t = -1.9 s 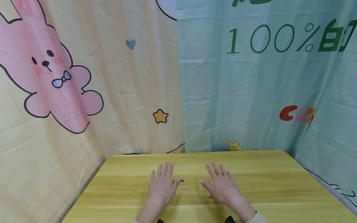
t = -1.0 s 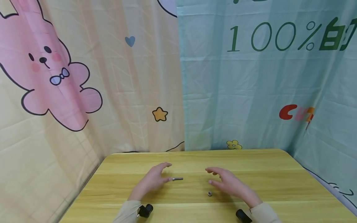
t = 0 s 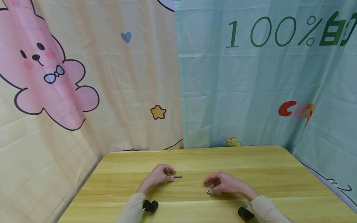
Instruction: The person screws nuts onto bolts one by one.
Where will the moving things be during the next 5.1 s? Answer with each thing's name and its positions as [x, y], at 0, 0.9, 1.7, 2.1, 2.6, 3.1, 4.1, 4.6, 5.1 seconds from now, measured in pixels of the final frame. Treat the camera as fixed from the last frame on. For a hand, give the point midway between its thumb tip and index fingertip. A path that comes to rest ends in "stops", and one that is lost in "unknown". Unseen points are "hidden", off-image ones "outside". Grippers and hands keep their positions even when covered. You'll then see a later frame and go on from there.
silver metal bolt: [177, 177] [177, 176] [177, 176] [177, 173] [178, 172] [178, 170] stops
silver hex nut: [209, 191] [209, 191] [209, 191] [209, 191] [209, 191] [207, 191] [207, 186] [206, 180] [204, 179]
left hand: [174, 178] [173, 178] [172, 177] [172, 175] [173, 173] [173, 172] stops
right hand: [206, 190] [207, 193] [207, 193] [207, 194] [207, 194] [206, 194] [205, 188] [205, 182] [203, 180]

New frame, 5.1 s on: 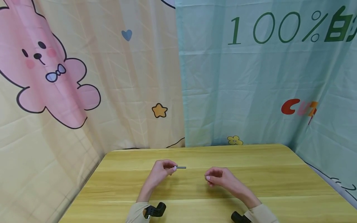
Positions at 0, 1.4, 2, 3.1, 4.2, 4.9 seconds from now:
silver metal bolt: [181, 167] [181, 166] [181, 163] [185, 161] [189, 162] [189, 163]
silver hex nut: [206, 178] [203, 168] [202, 163] [199, 161] [196, 162] [195, 163]
left hand: [176, 169] [176, 167] [175, 165] [180, 162] [183, 164] [184, 164]
right hand: [205, 179] [201, 169] [201, 164] [199, 161] [194, 164] [193, 164]

